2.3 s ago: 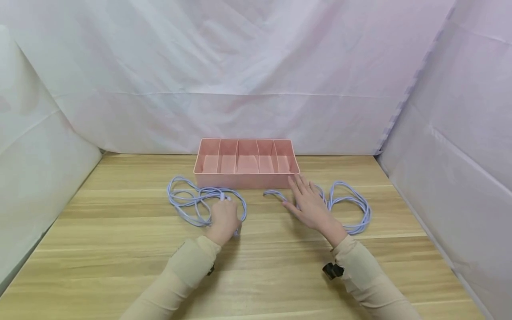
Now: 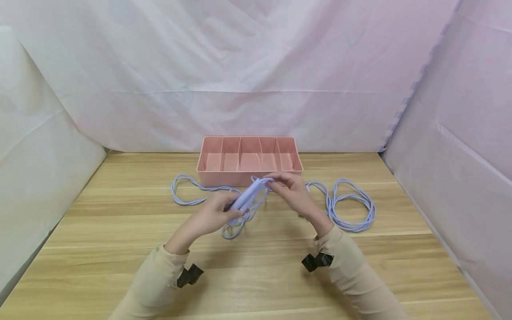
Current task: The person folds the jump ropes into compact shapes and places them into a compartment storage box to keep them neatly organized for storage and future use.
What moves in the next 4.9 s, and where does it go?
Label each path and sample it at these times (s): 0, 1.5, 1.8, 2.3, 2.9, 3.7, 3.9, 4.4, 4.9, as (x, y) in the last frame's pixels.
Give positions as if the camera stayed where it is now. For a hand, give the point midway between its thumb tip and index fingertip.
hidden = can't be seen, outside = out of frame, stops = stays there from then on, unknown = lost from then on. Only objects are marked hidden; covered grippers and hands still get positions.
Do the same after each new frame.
light blue jump rope: (244, 200) (221, 179) (236, 186) (239, 206) (240, 215) (239, 203) (242, 211) (244, 207) (227, 180)
left hand: (245, 210) (219, 171) (232, 192) (236, 209) (244, 216) (223, 211) (227, 223) (234, 215) (220, 183)
right hand: (268, 182) (248, 194) (246, 202) (242, 204) (235, 207) (250, 198) (256, 197) (247, 200) (238, 203)

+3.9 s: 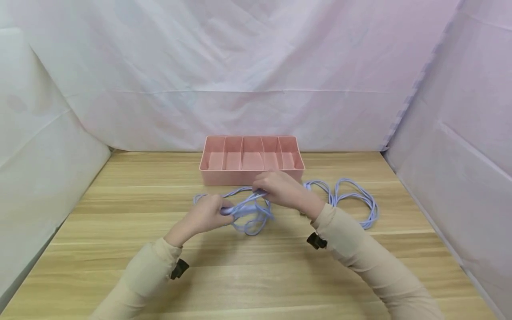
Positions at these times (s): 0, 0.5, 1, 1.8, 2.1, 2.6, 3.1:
light blue jump rope: (245, 209) (247, 205) (230, 179) (201, 174) (199, 175) (227, 192) hidden
left hand: (230, 220) (237, 213) (223, 181) (195, 170) (189, 172) (217, 193) unknown
right hand: (258, 195) (249, 198) (241, 201) (245, 206) (249, 214) (248, 205) unknown

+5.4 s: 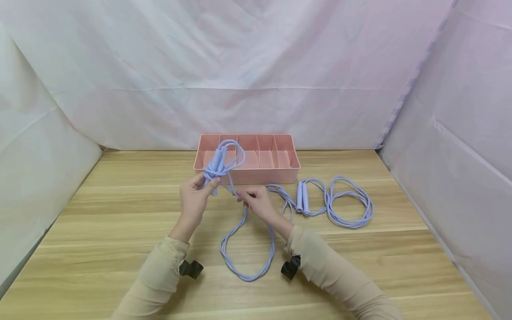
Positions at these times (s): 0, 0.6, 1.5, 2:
light blue jump rope: (219, 171) (195, 166) (224, 188) hidden
left hand: (216, 175) (192, 171) (214, 199) unknown
right hand: (238, 197) (248, 200) (255, 184) unknown

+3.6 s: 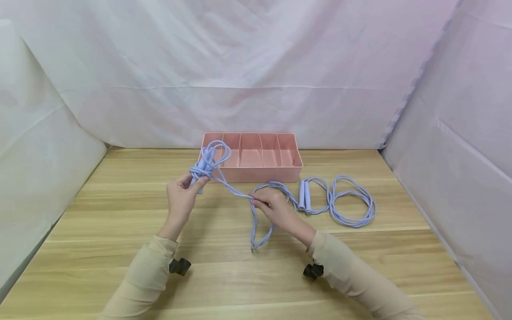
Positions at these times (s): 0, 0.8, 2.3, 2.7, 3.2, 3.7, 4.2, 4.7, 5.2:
light blue jump rope: (206, 166) (204, 166) (253, 208) (255, 203) (252, 198) (229, 178) (232, 178) (217, 175) (230, 185)
left hand: (204, 175) (203, 176) (247, 219) (250, 214) (245, 209) (226, 190) (228, 191) (217, 188) (223, 196)
right hand: (251, 200) (257, 199) (250, 174) (245, 173) (241, 182) (243, 187) (242, 196) (235, 206) (237, 202)

